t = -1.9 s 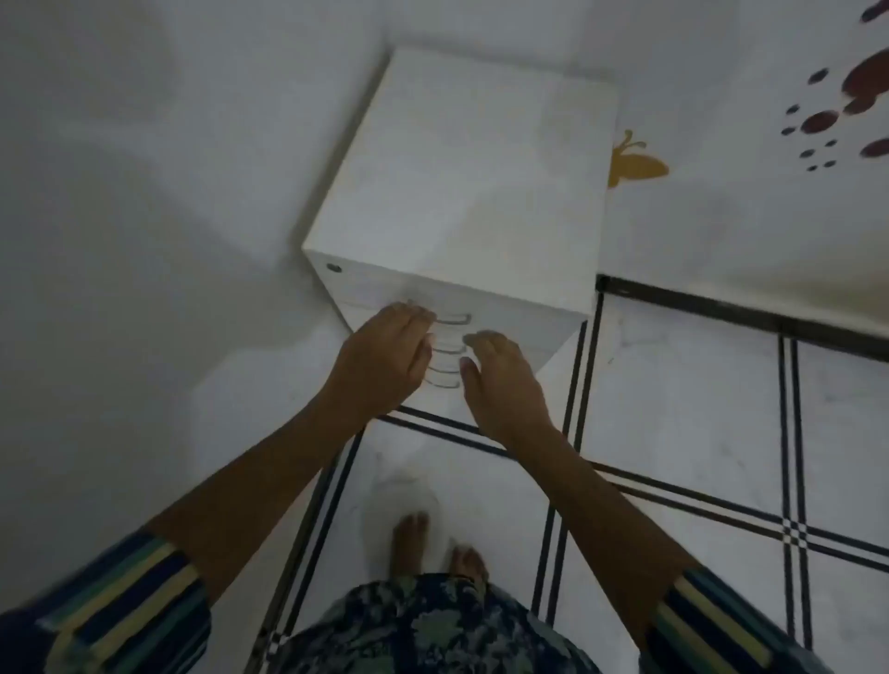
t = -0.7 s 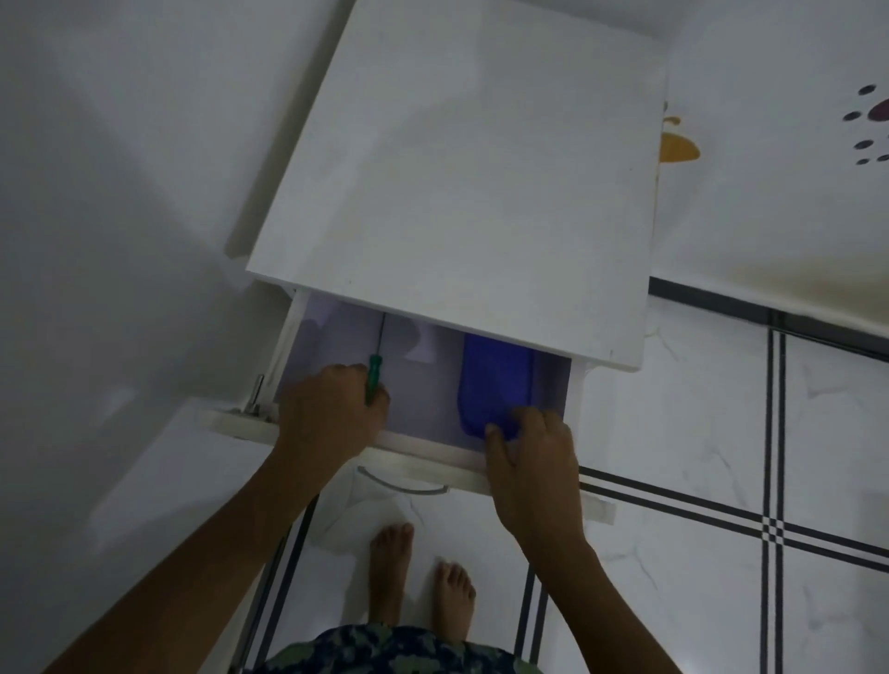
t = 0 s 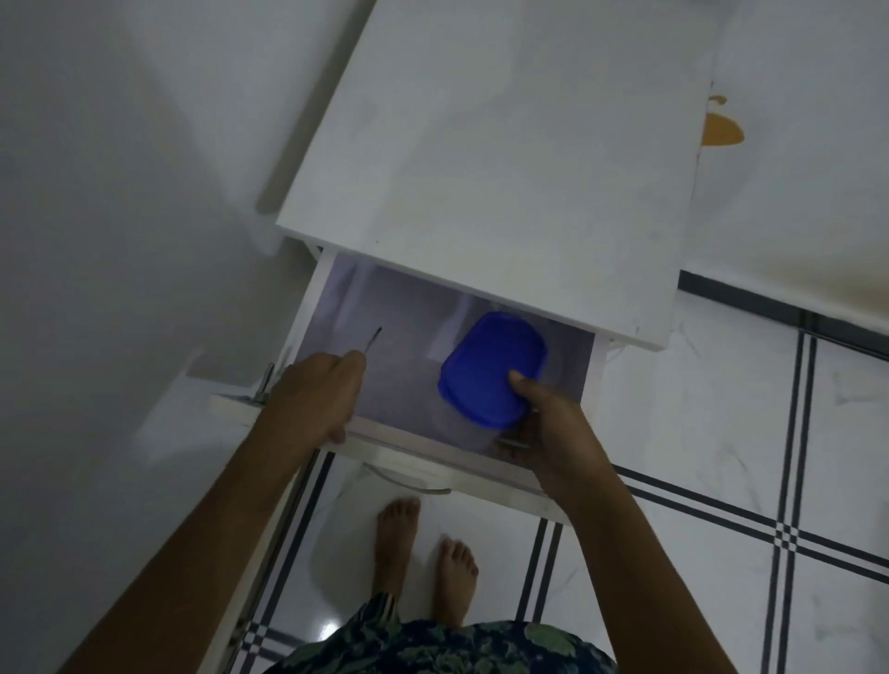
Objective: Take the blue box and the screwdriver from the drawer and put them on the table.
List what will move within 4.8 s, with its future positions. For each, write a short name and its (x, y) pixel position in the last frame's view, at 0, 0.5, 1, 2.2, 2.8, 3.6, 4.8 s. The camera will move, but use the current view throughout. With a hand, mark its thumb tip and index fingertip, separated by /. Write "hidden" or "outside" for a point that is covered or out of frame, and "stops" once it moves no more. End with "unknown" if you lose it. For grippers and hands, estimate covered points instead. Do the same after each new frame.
white top drawer: (424, 389) (403, 369) (424, 305) (668, 360) hidden hidden hidden
blue-lidded oval box: (492, 372) (480, 401) (506, 345) outside hidden hidden outside
green-handled screwdriver: (367, 350) (347, 406) (389, 324) outside hidden outside outside
left hand: (351, 355)/(352, 393) (348, 414)/(376, 431) (398, 335)/(418, 327) outside unknown
right hand: (505, 380)/(500, 390) (512, 413)/(511, 364) (536, 362)/(534, 322) outside unknown

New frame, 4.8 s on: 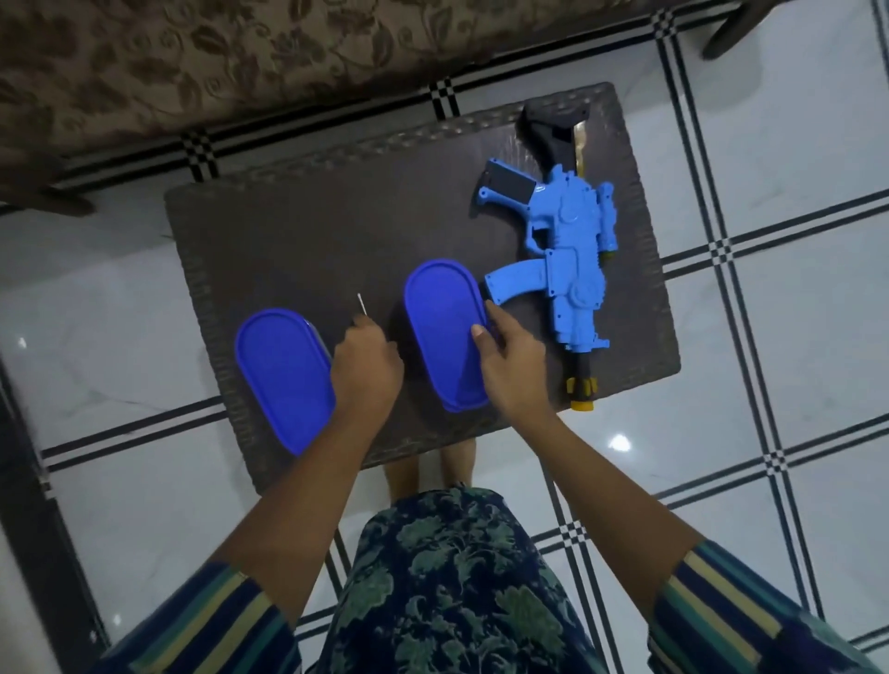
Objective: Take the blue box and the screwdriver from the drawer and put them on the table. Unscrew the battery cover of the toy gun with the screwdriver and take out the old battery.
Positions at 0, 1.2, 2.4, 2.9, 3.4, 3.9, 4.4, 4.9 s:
green-handled screwdriver: (364, 313) (379, 349) stops

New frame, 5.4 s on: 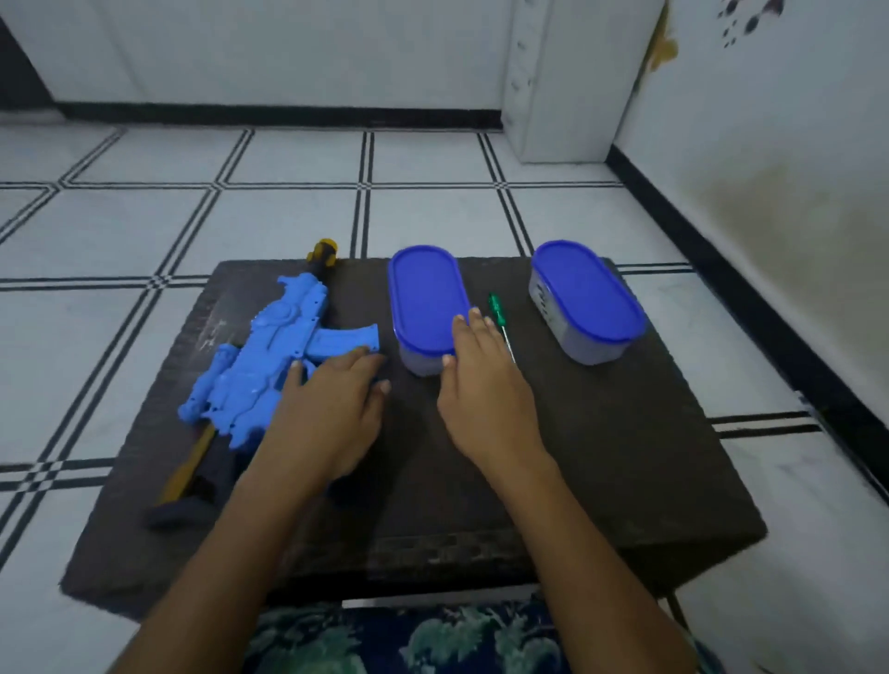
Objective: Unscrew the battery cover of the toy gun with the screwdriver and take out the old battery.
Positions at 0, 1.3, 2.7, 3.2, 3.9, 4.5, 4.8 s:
green-handled screwdriver: (501, 324) (476, 340) (350, 373) (342, 379) (325, 388) (321, 397) (315, 398)
left hand: (386, 383)/(385, 357) (306, 426)/(321, 398) (332, 475)/(347, 417) stops
right hand: (452, 359)/(460, 315) (482, 358)/(482, 353) (344, 354)/(340, 337) (334, 359)/(334, 318) (312, 362)/(317, 323) (313, 364)/(312, 317) (291, 380)/(304, 335)

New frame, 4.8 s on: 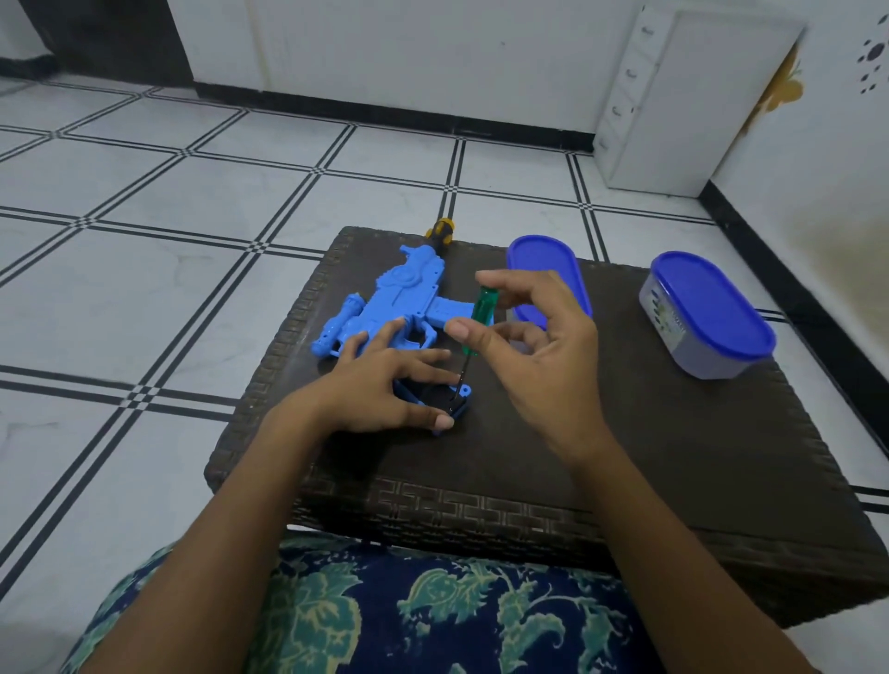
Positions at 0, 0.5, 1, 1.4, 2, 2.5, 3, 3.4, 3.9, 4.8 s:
green-handled screwdriver: (472, 341) (469, 352) (470, 355) (472, 355) (486, 348) (558, 326) (615, 360) (648, 371) (645, 397) (615, 424)
blue toy gun: (396, 303) (396, 303) (395, 302) (395, 302) (397, 305) (398, 308) (397, 323) (397, 323) (397, 323) (395, 317)
left hand: (452, 422)/(465, 380) (448, 418)/(464, 376) (449, 417)/(464, 377) (449, 418)/(461, 377) (449, 419)/(465, 377) (454, 415)/(468, 373) (531, 415)/(522, 368) (547, 424)/(528, 369) (549, 417)/(526, 364) (469, 407)/(422, 379)
right hand: (457, 318)/(478, 278) (458, 314)/(474, 282) (457, 314)/(474, 277) (472, 311)/(483, 273) (490, 299)/(503, 263) (569, 280)/(587, 249) (607, 332)/(628, 312) (620, 343)/(642, 329) (611, 399)/(625, 382) (469, 407)/(448, 380)

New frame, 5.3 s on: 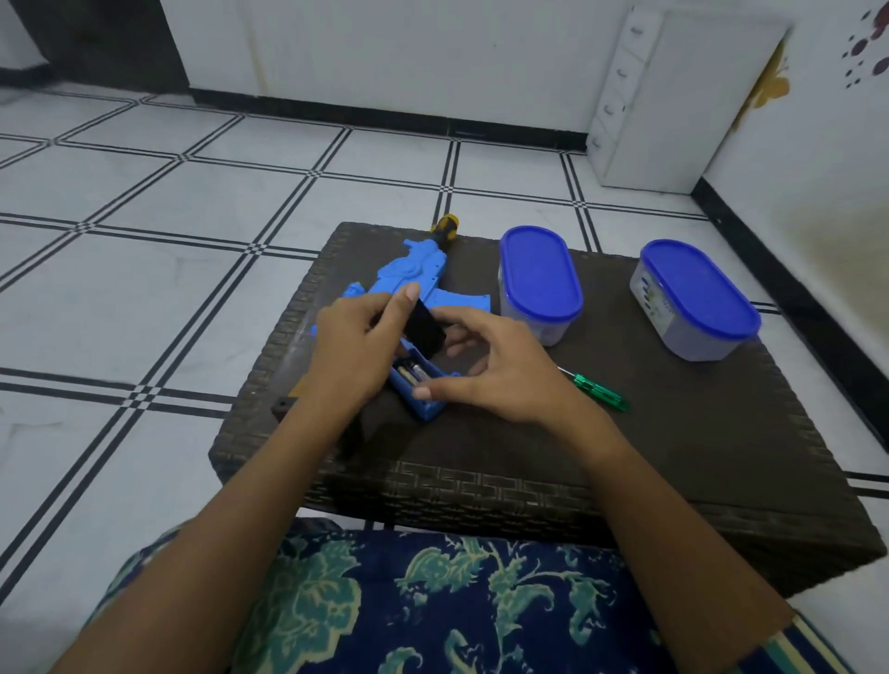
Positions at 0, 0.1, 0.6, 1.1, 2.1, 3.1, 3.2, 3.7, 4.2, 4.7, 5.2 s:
green-handled screwdriver: (588, 385) (588, 385) (588, 385) (571, 376) (456, 319) (472, 336) (479, 331) (530, 306) (616, 296) (611, 308) (476, 339)
blue toy gun: (393, 289) (393, 288) (394, 302) (375, 301) (370, 302) (365, 309) (365, 308) (367, 310) (371, 314) (371, 314) (370, 307)
black battery cover: (424, 328) (433, 335) (487, 384) (485, 398) stops
left hand: (411, 280)/(398, 334) (421, 289)/(421, 343) (438, 415)/(445, 351) (450, 418)/(449, 353) (450, 418)/(450, 352) (467, 404)/(456, 335) (468, 396)/(454, 335) (460, 372)/(452, 376) (530, 383)/(526, 373) (520, 398)/(507, 345) (443, 418)/(447, 345)
right hand: (418, 387)/(429, 312) (425, 369)/(439, 333) (471, 403)/(503, 386) (572, 388)/(585, 378) (449, 306)/(463, 302) (461, 333)/(463, 355) (469, 323)/(469, 346) (523, 282)/(518, 305) (612, 265)/(597, 285) (584, 277)/(575, 299) (457, 322)/(460, 346)

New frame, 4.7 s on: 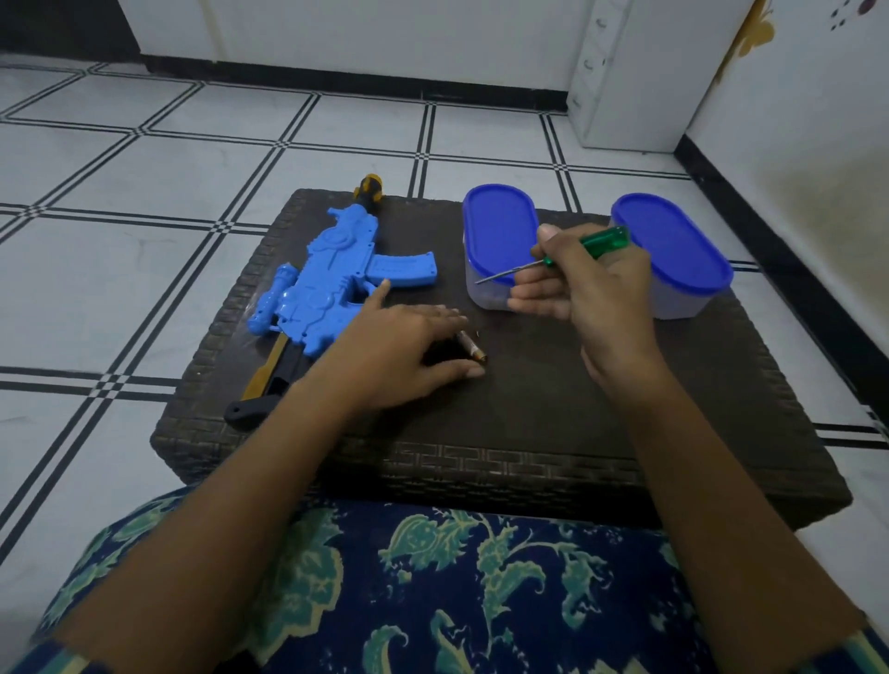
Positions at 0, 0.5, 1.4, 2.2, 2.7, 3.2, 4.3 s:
green-handled screwdriver: (556, 257) (434, 299) (437, 297) (496, 262) (575, 257) (576, 268) (385, 330)
blue toy gun: (324, 282) (320, 276) (323, 278) (326, 273) (326, 289) (326, 289) (318, 265)
left hand: (481, 366)/(471, 312) (399, 390)/(406, 314) (408, 362)/(418, 305) (377, 319)/(392, 320) (475, 354)/(499, 335) (505, 369)/(505, 334) (321, 322)/(250, 237)
right hand: (543, 231)/(534, 256) (410, 287)/(416, 314) (408, 298)/(411, 320) (481, 239)/(473, 267) (562, 238)/(550, 249) (555, 251)/(547, 258) (335, 344)/(367, 330)

